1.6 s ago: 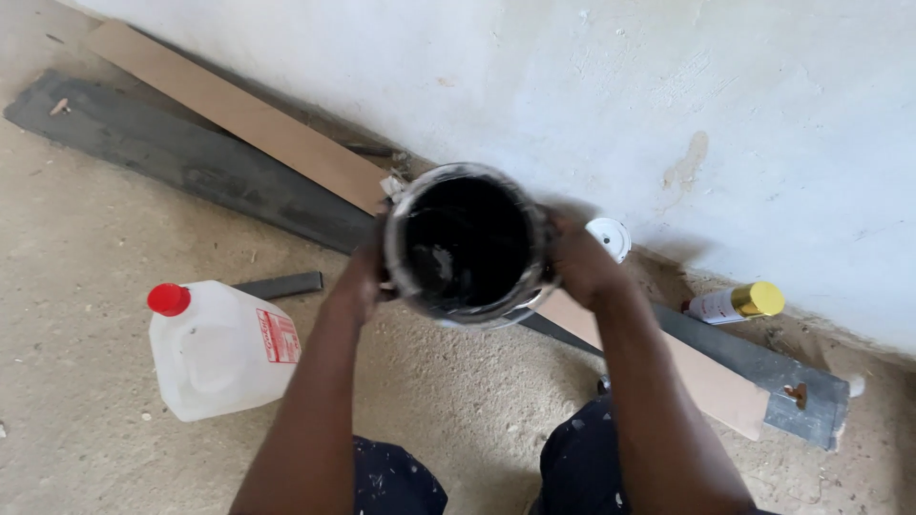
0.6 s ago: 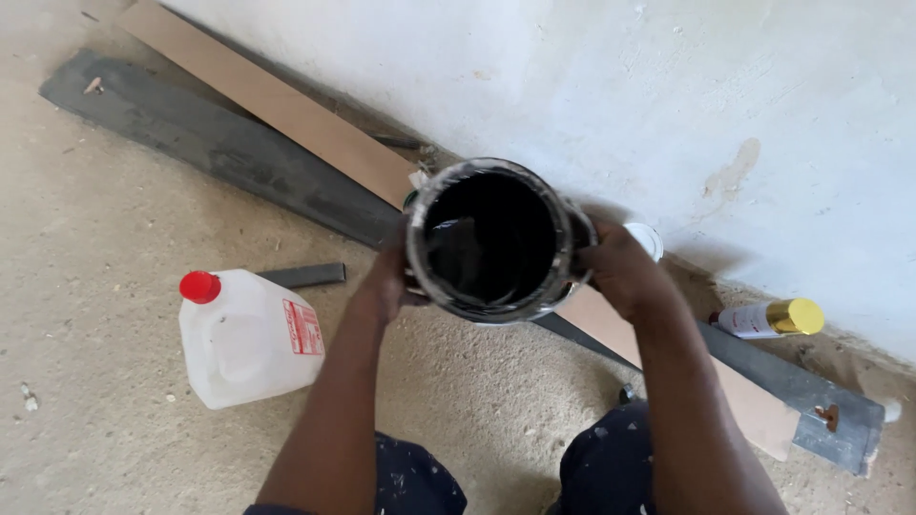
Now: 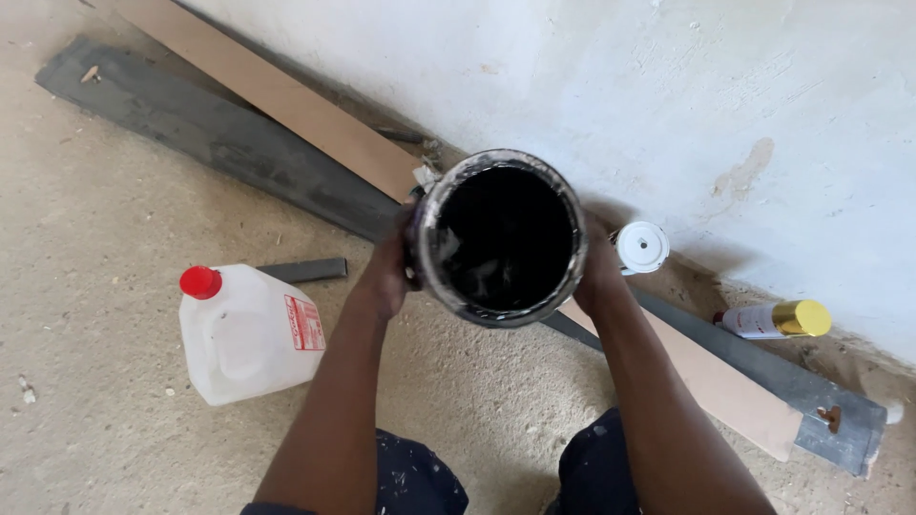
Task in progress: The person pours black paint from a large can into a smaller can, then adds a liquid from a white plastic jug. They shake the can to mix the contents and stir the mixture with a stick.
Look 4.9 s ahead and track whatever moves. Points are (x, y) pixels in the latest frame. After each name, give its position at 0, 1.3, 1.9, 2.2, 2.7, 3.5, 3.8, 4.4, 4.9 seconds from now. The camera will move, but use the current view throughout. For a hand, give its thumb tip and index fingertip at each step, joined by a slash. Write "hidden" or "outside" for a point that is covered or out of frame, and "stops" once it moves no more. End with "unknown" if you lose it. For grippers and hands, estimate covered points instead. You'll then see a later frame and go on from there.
large purple can of black paint: (499, 239) (493, 240) (540, 239) (524, 242) (484, 224) (487, 239) (501, 243) (514, 243) (480, 252)
left hand: (418, 193)/(433, 209) (409, 219)/(428, 229) (459, 232)/(467, 233) (446, 225)/(459, 245) (401, 191)/(425, 215) (406, 219)/(421, 226) (419, 218)/(433, 227) (435, 225)/(451, 238) (401, 219)/(417, 233)
right hand: (540, 236)/(541, 224) (562, 235)/(556, 220) (569, 225)/(559, 211) (568, 234)/(557, 217) (536, 239)/(526, 223) (551, 243)/(537, 227) (549, 247)/(535, 229) (548, 246)/(531, 227) (536, 256)/(518, 234)

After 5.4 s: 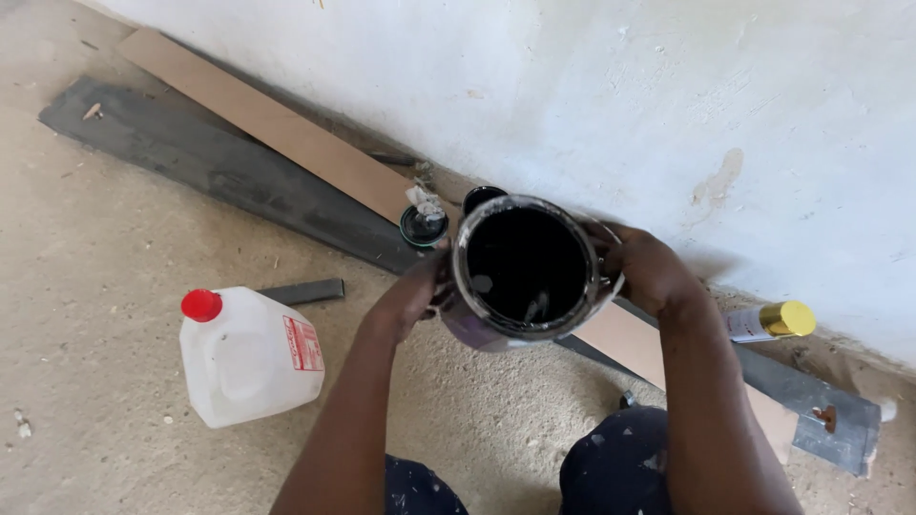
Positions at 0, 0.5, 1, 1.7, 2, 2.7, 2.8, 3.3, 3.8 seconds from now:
large purple can of black paint: (521, 272) (489, 254) (536, 270) (540, 271) (531, 277) (531, 260) (512, 252) (497, 291) (515, 293)
left hand: (458, 238)/(459, 256) (443, 224)/(458, 244) (461, 261)/(464, 237) (469, 281)/(466, 250) (465, 288)/(465, 257) (453, 275)/(454, 251) (437, 272)/(445, 232) (427, 322)/(434, 272) (456, 324)/(440, 264)
right hand: (594, 263)/(574, 228) (572, 270)/(550, 214) (627, 262)/(605, 223) (629, 252)/(606, 228) (616, 261)/(594, 237) (614, 237)/(597, 205) (598, 243)/(584, 211) (581, 252)/(563, 238) (583, 272)/(565, 248)

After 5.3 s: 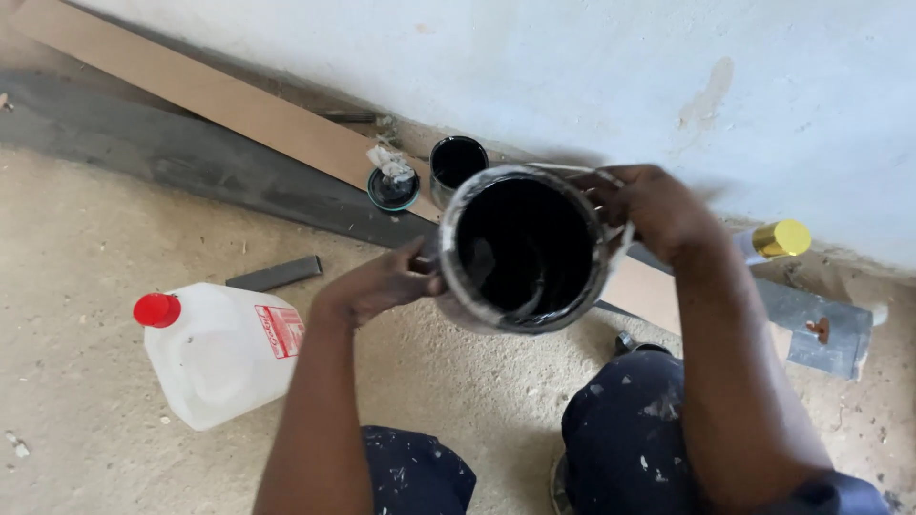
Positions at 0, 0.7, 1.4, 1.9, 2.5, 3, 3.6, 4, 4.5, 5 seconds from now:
large purple can of black paint: (521, 250) (485, 273) (458, 270) (380, 311) (191, 395) (344, 364) (258, 402) (291, 380) (293, 382) (300, 371)
left hand: (463, 281)/(451, 239) (469, 284)/(434, 241) (443, 270)/(413, 236) (448, 293)/(449, 251) (436, 310)/(462, 238) (480, 328)/(473, 299) (457, 325)/(472, 275) (465, 333)/(478, 278) (427, 329)/(433, 260) (440, 321)/(443, 264)
right hand: (604, 218)/(583, 179) (600, 192)/(596, 186) (582, 202)/(578, 187) (632, 229)/(599, 202) (600, 210)/(586, 214) (623, 212)/(606, 225) (639, 250)/(608, 232) (617, 232)/(596, 236) (590, 248)/(569, 207) (599, 239)/(577, 209)

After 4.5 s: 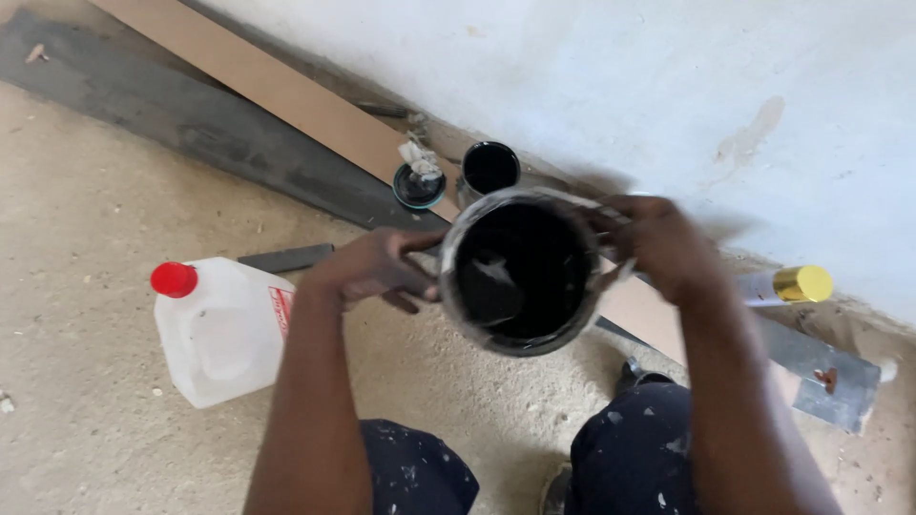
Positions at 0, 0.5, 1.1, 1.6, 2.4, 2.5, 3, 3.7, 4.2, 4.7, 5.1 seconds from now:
large purple can of black paint: (520, 272) (525, 262) (449, 320) (350, 304) (350, 304) (350, 304) (350, 304) (350, 304) (350, 304) (358, 289) (367, 286)
flat wooden stick: hidden hidden hidden hidden hidden hidden (497, 159) (515, 185) (451, 258) hidden hidden
left hand: (445, 297)/(452, 231) (461, 291)/(463, 236) (424, 244)/(406, 240) (422, 244)/(409, 239) (410, 266)/(425, 246) (392, 277)/(408, 258) (341, 270)/(354, 260) (360, 206)/(368, 200) (400, 224)/(410, 228) (423, 236)/(430, 242) (430, 236)/(437, 243)
right hand: (613, 241)/(596, 198) (622, 233)/(602, 201) (486, 271)/(452, 251) (488, 228)/(475, 219) (484, 205)/(483, 209) (492, 206)/(494, 211) (499, 168)/(503, 159) (538, 206)/(542, 193) (457, 266)/(464, 245) (470, 292)/(481, 293) (459, 304)/(476, 307)

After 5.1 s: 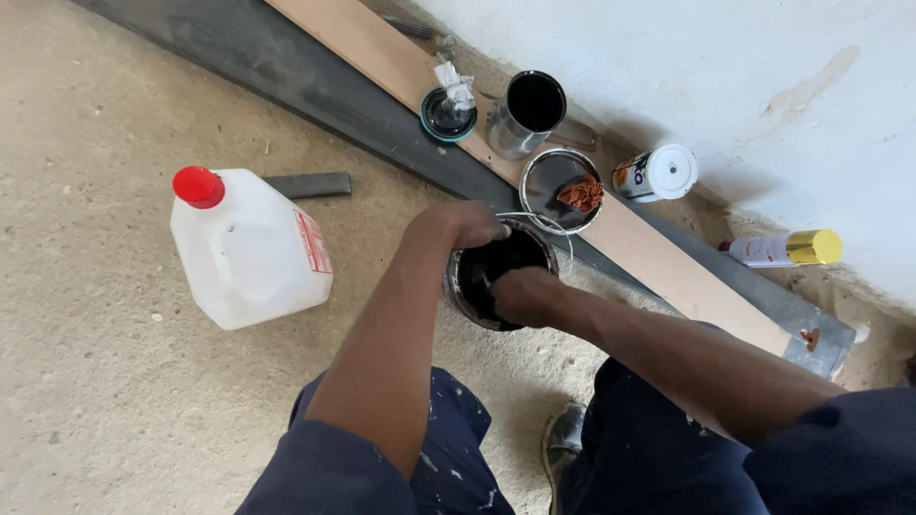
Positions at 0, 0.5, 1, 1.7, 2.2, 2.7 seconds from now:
large purple can of black paint: (502, 275) (508, 284) (510, 289) (508, 284) (506, 294) (500, 296)
right hand: (496, 304)/(510, 309) (492, 267)/(498, 267) (494, 300)/(506, 308) (477, 299)/(486, 305) (504, 254)/(513, 269) (473, 295)/(483, 303)

